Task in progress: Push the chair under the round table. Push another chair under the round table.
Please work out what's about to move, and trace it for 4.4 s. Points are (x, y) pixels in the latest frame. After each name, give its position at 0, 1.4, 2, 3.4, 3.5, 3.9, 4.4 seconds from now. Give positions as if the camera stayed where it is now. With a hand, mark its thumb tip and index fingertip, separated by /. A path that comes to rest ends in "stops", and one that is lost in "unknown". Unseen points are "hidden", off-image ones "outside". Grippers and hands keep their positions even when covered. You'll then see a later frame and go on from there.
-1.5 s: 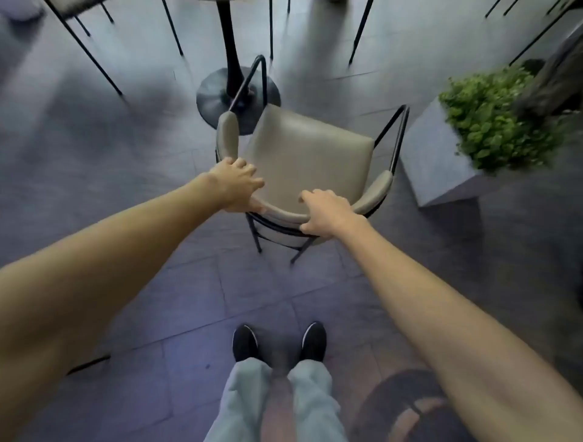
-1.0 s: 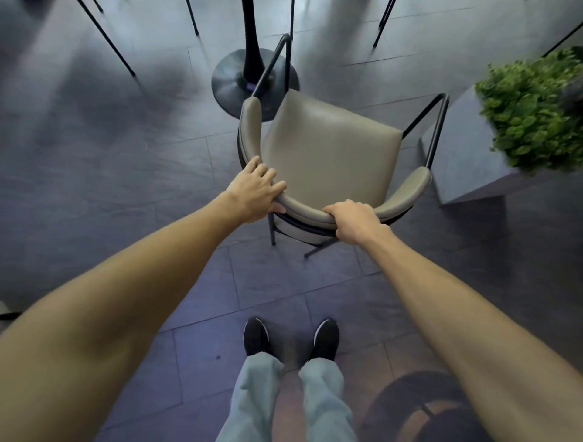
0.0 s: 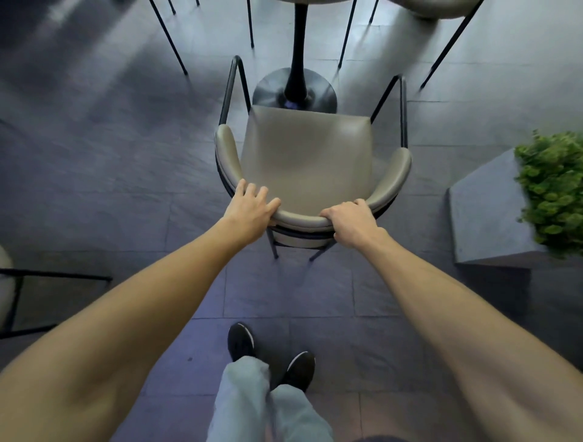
beige padded chair with black frame: (308, 169) (301, 96) (311, 108) stops
left hand: (272, 216)/(267, 201) (258, 107)/(270, 92) (343, 33)/(333, 24) outside outside outside outside
right hand: (339, 226)/(325, 221) (330, 114)/(316, 110) (378, 47)/(372, 34) outside outside outside outside

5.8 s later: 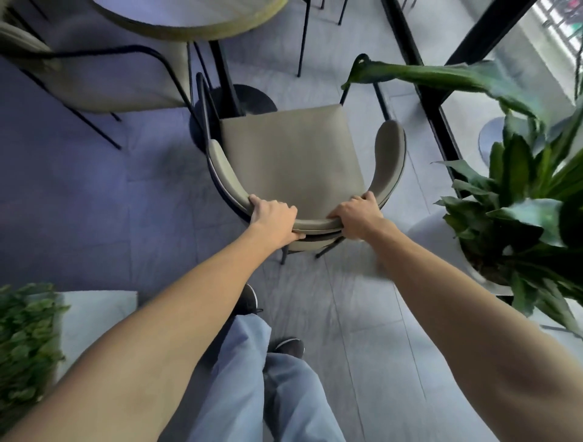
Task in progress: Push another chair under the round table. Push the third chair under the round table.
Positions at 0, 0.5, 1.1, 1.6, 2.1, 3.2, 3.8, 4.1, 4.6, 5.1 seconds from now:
beige padded chair with black frame: (299, 171) (295, 150) (286, 136) (280, 132) (288, 129) stops
left hand: (304, 233)/(285, 213) (326, 193)/(303, 181) (329, 168)/(305, 158) (330, 154)/(305, 146) (324, 128)/(309, 127) outside outside outside outside outside
right hand: (348, 224)/(329, 219) (360, 176)/(342, 178) (358, 145)/(346, 152) (359, 128)/(346, 137) (353, 128)/(337, 122) outside outside outside outside outside

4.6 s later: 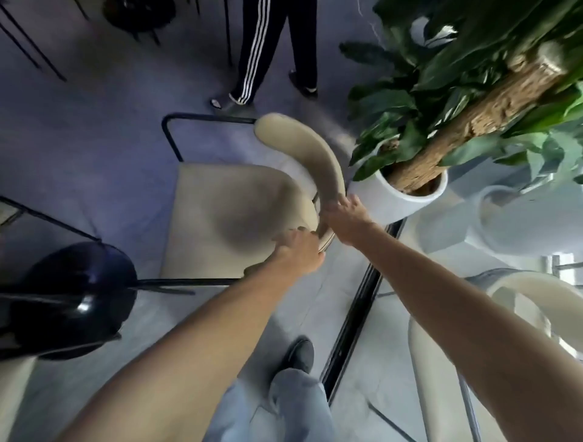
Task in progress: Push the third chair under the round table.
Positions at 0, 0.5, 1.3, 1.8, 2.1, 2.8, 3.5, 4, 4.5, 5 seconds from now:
beige padded chair with black frame: (251, 210) (249, 212) (187, 202) (150, 194) (153, 197) (151, 232) (153, 234) (137, 236) (122, 238) (123, 238)
left hand: (321, 248)/(308, 236) (322, 241)/(310, 230) (254, 201)/(246, 196) (220, 175)/(206, 173) (221, 176)/(208, 182) (223, 230)/(210, 236) (227, 235)/(215, 219) (204, 245)/(190, 228) (188, 237)/(171, 225) (190, 223)/(174, 228)
right hand: (337, 224)/(324, 210) (330, 221)/(322, 221) (260, 177)/(253, 181) (225, 153)/(218, 162) (228, 158)/(221, 163) (232, 190)/(224, 196) (224, 171)/(217, 183) (211, 177)/(201, 189) (187, 175)/(181, 190) (190, 176)/(180, 188)

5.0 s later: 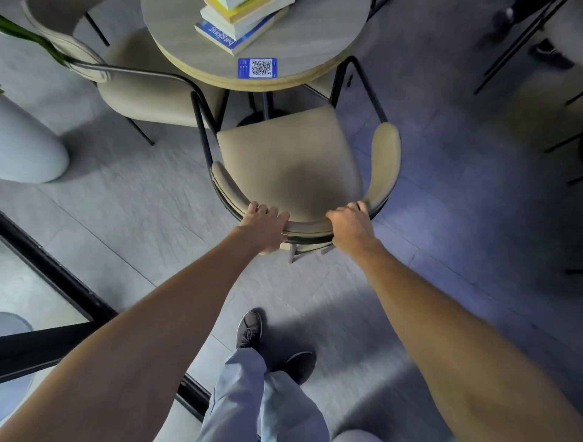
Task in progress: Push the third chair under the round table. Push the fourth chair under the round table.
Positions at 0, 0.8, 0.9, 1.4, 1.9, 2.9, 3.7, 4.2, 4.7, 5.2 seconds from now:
beige padded chair with black frame: (332, 80) (332, 80) (332, 80) (332, 80) (332, 80) (332, 80) (332, 80) (332, 80) (297, 93) (297, 91)
beige padded chair with black frame: (296, 173) (326, 181) stops
left hand: (284, 232)/(282, 217) (385, 91)/(370, 78) (395, 60)/(379, 53) outside outside outside outside outside outside outside
right hand: (342, 229)/(330, 220) (426, 109)/(410, 98) (438, 83)/(420, 72) outside outside outside outside outside outside outside

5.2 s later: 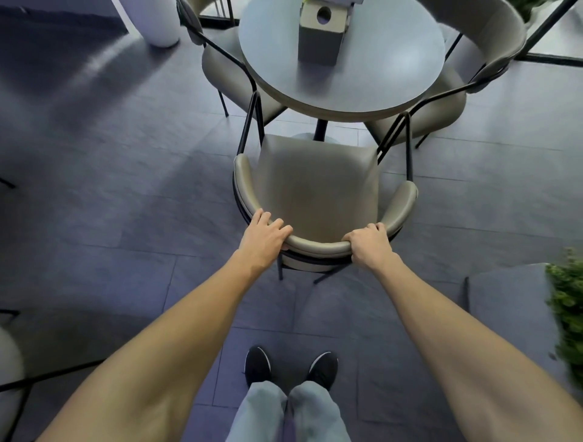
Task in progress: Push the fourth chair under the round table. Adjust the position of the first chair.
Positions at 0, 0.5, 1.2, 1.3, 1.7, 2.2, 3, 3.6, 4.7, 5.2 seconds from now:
beige padded chair with black frame: (319, 196) (317, 206) (318, 206) (337, 223) stops
beige padded chair with black frame: (451, 77) (451, 77) (451, 77) (451, 77) (451, 77) (451, 77) (451, 77) (451, 77) (451, 77) (435, 64)
left hand: (287, 239)/(285, 231) (285, 252)/(282, 241) (274, 253)/(285, 246) (288, 236)/(298, 231) (407, 148)/(409, 137) (582, 54)/(551, 48) outside outside outside (526, 25)/(512, 32)
right hand: (359, 248)/(345, 243) (358, 261)/(344, 257) (356, 269)/(345, 262) (361, 258)/(347, 250) (461, 161)/(434, 148) outside/(571, 81) outside outside outside outside/(488, 12)

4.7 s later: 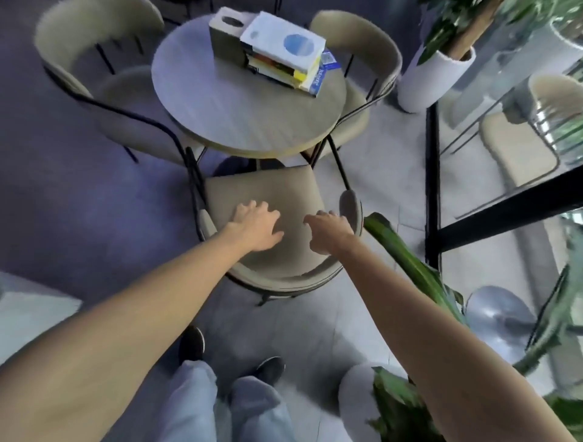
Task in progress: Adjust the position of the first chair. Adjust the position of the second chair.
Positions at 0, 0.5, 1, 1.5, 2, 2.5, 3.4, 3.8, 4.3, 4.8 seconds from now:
beige padded chair with black frame: (273, 228) (279, 232) (277, 241) (277, 246) (277, 245) (274, 238) stops
left hand: (283, 231)/(273, 216) (263, 293)/(261, 276) (258, 298)/(257, 292) (255, 307)/(256, 301) (258, 310)/(257, 299) (306, 268)/(292, 254) (370, 122)/(355, 121) (423, 64)/(408, 65) (404, 13)/(387, 20) outside
right hand: (315, 237)/(304, 220) (325, 281)/(312, 273) (324, 293)/(308, 291) (324, 302)/(308, 299) (320, 307)/(309, 292) (342, 269)/(331, 241) (409, 120)/(394, 106) (450, 63)/(434, 53) (424, 8)/(405, 5) outside

